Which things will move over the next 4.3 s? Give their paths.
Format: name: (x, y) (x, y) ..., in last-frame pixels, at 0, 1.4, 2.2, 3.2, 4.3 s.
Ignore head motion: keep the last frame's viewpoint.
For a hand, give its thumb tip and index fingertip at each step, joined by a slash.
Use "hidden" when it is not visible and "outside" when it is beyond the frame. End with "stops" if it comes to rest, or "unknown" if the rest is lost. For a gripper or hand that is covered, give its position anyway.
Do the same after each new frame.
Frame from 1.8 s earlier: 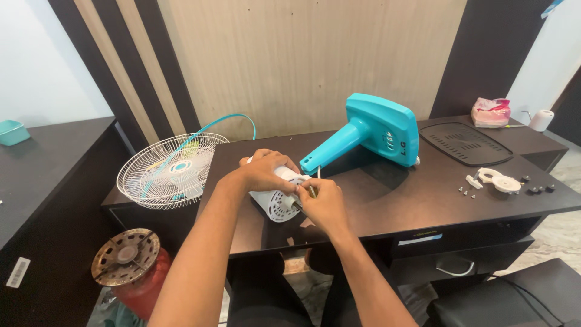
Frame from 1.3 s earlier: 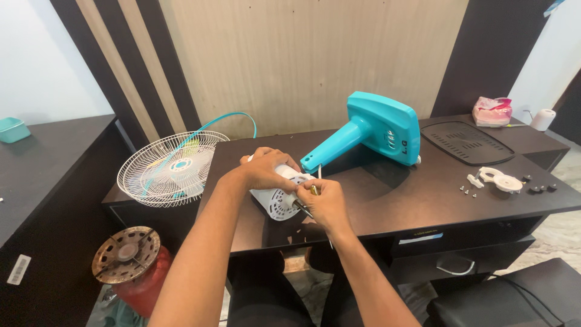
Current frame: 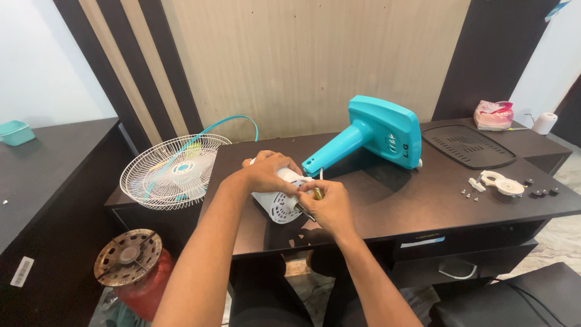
yellow-handled screwdriver: (319, 194) (319, 192) (441, 176) hidden (346, 200)
right hand: (299, 194)/(300, 193) (300, 190)/(299, 198) (423, 175)/(416, 170) (446, 187)/(454, 178) (349, 193)/(351, 193)

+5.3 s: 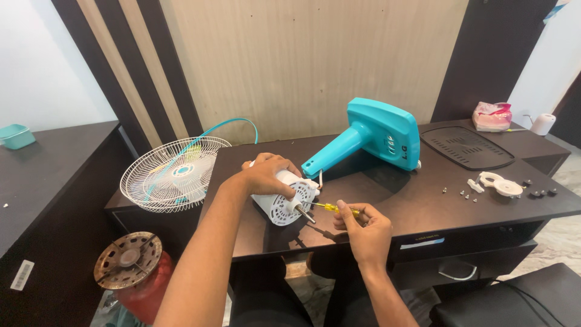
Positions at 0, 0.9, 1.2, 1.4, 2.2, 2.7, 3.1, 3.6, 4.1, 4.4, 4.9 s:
yellow-handled screwdriver: (336, 209) (337, 209) (333, 208) (331, 210) (326, 214) stops
right hand: (341, 204)/(341, 207) (342, 204)/(341, 207) (336, 206)/(337, 204) (335, 208)/(337, 206) (326, 216)/(335, 209) (331, 219)/(336, 211) (335, 215)/(338, 208) (329, 222)/(331, 209) (337, 216)/(343, 205) stops

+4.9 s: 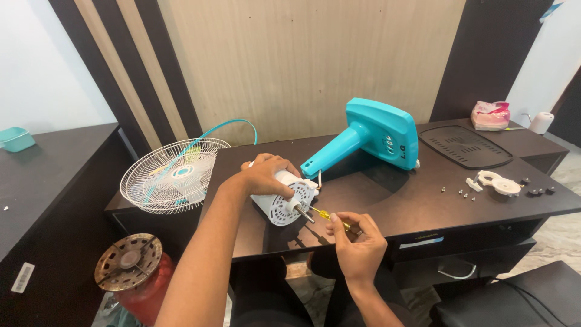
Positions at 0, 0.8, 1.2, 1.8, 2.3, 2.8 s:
right hand: (334, 216)/(337, 214) (335, 215)/(337, 214) (337, 215)/(339, 213) (335, 215)/(338, 214) (341, 211)/(338, 207) (318, 224)/(323, 212)

